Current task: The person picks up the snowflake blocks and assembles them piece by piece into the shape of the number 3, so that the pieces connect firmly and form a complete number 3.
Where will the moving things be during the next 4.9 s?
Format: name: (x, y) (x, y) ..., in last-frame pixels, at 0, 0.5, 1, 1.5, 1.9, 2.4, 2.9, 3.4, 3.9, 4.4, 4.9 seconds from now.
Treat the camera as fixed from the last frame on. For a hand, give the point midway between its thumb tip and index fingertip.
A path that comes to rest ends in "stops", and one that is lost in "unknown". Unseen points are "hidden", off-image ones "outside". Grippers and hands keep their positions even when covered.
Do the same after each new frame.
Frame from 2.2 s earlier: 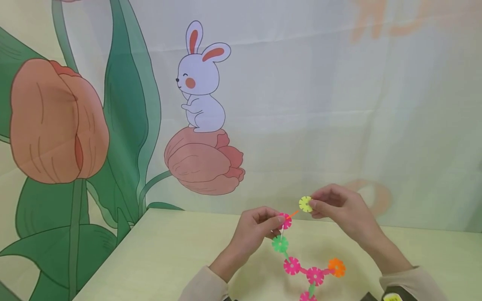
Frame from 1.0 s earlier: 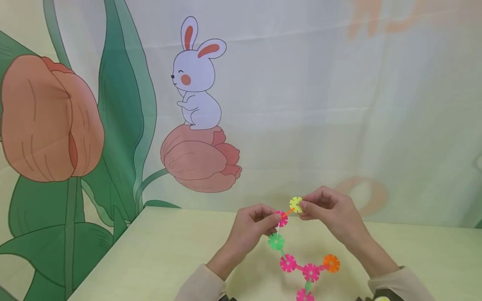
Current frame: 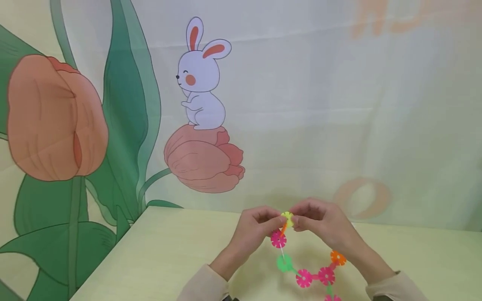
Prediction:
white snowflake block: hidden (350, 226) (350, 227) (350, 229) (333, 229) (332, 229) (335, 223) (311, 206) (299, 212) (298, 217) (297, 217)
right hand: (289, 211) (333, 198) (341, 215) (340, 223) (338, 222) (325, 225) (329, 218) (307, 204) (297, 209) (295, 214) (294, 214)

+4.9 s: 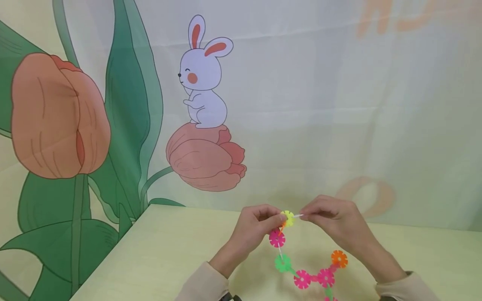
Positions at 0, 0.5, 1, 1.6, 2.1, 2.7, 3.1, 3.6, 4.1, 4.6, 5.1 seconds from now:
multicolored snowflake block chain: (326, 278) (326, 277) (326, 277) (322, 273) (320, 267) (315, 258) (313, 247) (316, 239) (311, 240) (304, 245) (304, 248)
yellow snowflake block: (288, 219) (288, 219) (287, 219) (284, 217) (281, 213) (277, 207) (273, 207) (270, 212) (265, 216) (262, 222) (262, 228)
white snowflake block: (299, 216) (298, 215) (297, 216) (295, 213) (292, 208) (287, 202) (284, 202) (278, 208) (273, 219) (270, 225) (265, 235)
left hand: (282, 213) (282, 213) (282, 213) (280, 211) (276, 208) (272, 203) (270, 201) (267, 208) (264, 211) (260, 216) (258, 219)
right hand: (296, 213) (296, 213) (294, 213) (304, 207) (348, 225) (358, 250) (364, 244) (362, 250) (343, 268) (325, 280) (313, 284)

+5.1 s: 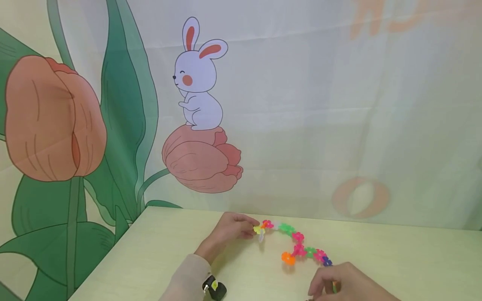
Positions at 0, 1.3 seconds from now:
right hand: (308, 286) (320, 250)

